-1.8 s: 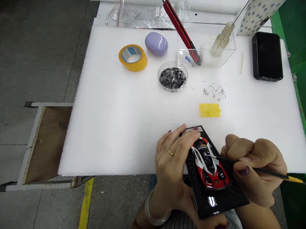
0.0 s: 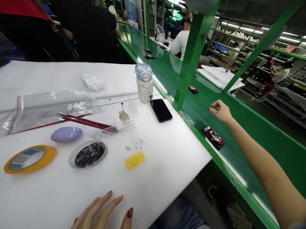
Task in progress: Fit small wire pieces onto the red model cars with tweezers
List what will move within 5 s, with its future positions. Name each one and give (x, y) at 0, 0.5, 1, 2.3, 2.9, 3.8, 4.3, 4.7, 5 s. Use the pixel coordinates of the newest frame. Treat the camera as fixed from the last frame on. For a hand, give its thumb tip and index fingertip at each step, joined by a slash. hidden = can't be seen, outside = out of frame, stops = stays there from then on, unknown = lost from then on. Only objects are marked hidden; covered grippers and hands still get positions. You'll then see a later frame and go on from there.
red and white model car on black base: (193, 89) (201, 95) (212, 103) (132, 211) (131, 209) (130, 215) (106, 218) (110, 218) (106, 221)
black tweezers with yellow band: hidden hidden (222, 104) (166, 162) (169, 172) (139, 106) (137, 125) (136, 133) (138, 131)
thin glue needle with black knob: (122, 107) (122, 107) (122, 107) (143, 173) (156, 175) (116, 108) stops

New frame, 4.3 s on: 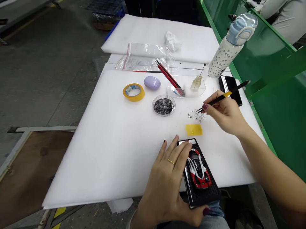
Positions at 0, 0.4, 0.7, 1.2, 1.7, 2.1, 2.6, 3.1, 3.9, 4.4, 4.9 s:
red and white model car on black base: (198, 170) (196, 176) (196, 176) (196, 177) (195, 177) (194, 177) (194, 178) (195, 178) (196, 178) stops
black tweezers with yellow band: (223, 97) (211, 106) (219, 104) (226, 134) (243, 138) (242, 122) (231, 117) (236, 123) (222, 132) (229, 155) (227, 157)
small wire piece: hidden hidden (194, 117) (195, 131) (210, 132) (212, 130) (208, 134) (205, 134) (193, 133) (199, 161) (197, 164)
left hand: (211, 208)/(192, 145) (178, 164)/(191, 149) (184, 168)/(191, 149) (188, 173)/(192, 149) (186, 176)/(191, 151) (190, 175)/(192, 150) (206, 222)/(192, 151) (195, 183)/(192, 151) (200, 195)/(191, 150) (192, 177)/(191, 149) (191, 169)/(191, 150)
right hand: (201, 105)/(203, 108) (195, 113)/(195, 116) (196, 109)/(202, 113) (204, 132)/(212, 137) (216, 131)/(226, 140) (220, 126)/(222, 125) (209, 122)/(220, 125) (214, 124)/(221, 128) (199, 132)/(206, 135) (219, 155)/(227, 162) (217, 158)/(220, 164)

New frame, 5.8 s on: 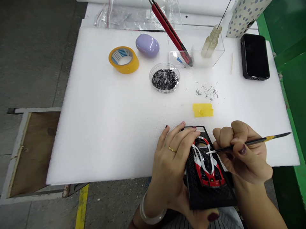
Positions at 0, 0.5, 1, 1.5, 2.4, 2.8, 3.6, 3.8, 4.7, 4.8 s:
red and white model car on black base: (207, 163) (207, 163) (208, 163) (209, 163) hidden hidden hidden hidden outside outside
black tweezers with yellow band: (251, 142) (251, 142) (252, 143) (252, 143) (264, 192) (256, 189) (296, 191) (283, 196) outside outside
left hand: (204, 159)/(200, 134) (201, 156)/(200, 134) (196, 155)/(200, 133) (194, 154)/(200, 133) (236, 212)/(207, 137) (229, 205)/(204, 136) (234, 207)/(205, 137) (245, 185)/(211, 141) (202, 147)/(188, 124) (203, 148)/(189, 125)
right hand: (243, 154)/(234, 140) (234, 143)/(237, 148) (234, 144)/(240, 152) (234, 147)/(242, 155) (229, 166)/(214, 159) (223, 164)/(207, 160) (260, 157)/(237, 156) (234, 185)/(251, 179) outside outside

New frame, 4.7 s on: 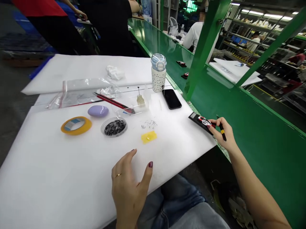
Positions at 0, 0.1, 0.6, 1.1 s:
red and white model car on black base: (203, 123) (212, 120) (221, 121) (221, 121)
black tweezers with yellow band: (221, 128) (226, 124) (245, 145) (209, 144)
left hand: (147, 161)/(136, 150) (148, 161)/(137, 151) (149, 165)/(145, 157) (147, 167)/(149, 162)
right hand: (209, 126)/(218, 126) (216, 121)/(224, 122) (235, 139)/(240, 142) (194, 136)/(195, 136)

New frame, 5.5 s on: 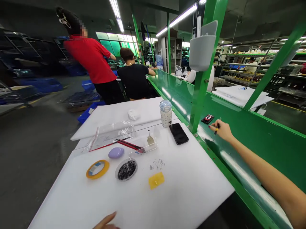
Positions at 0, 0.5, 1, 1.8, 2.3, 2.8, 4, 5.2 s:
red and white model car on black base: (207, 118) (209, 122) (212, 151) outside outside outside (145, 228) outside
black tweezers with yellow band: (217, 128) (222, 139) (232, 159) (152, 138) (175, 208) (178, 210) (169, 154) (179, 155)
thin glue needle with black knob: (149, 133) (149, 133) hidden hidden (161, 212) (165, 210) (147, 135) (147, 135)
right hand: (207, 127)/(215, 129) (207, 125)/(213, 122) (212, 158)/(224, 151) (149, 132)/(151, 134) (158, 197)/(171, 206) (160, 198)/(171, 208) (153, 159)/(155, 154) (163, 163)/(174, 163)

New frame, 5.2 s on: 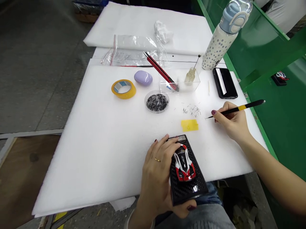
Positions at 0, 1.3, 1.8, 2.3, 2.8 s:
black tweezers with yellow band: (237, 109) (226, 100) (230, 99) (233, 106) (218, 123)
left hand: (183, 173)/(181, 145) (181, 171)/(180, 145) (185, 178)/(180, 145) (183, 173)/(180, 146) (178, 162)/(180, 145)
right hand: (208, 111)/(218, 117) (204, 104)/(211, 106) (208, 104)/(216, 105) (208, 108)/(217, 112) (193, 130)/(203, 129)

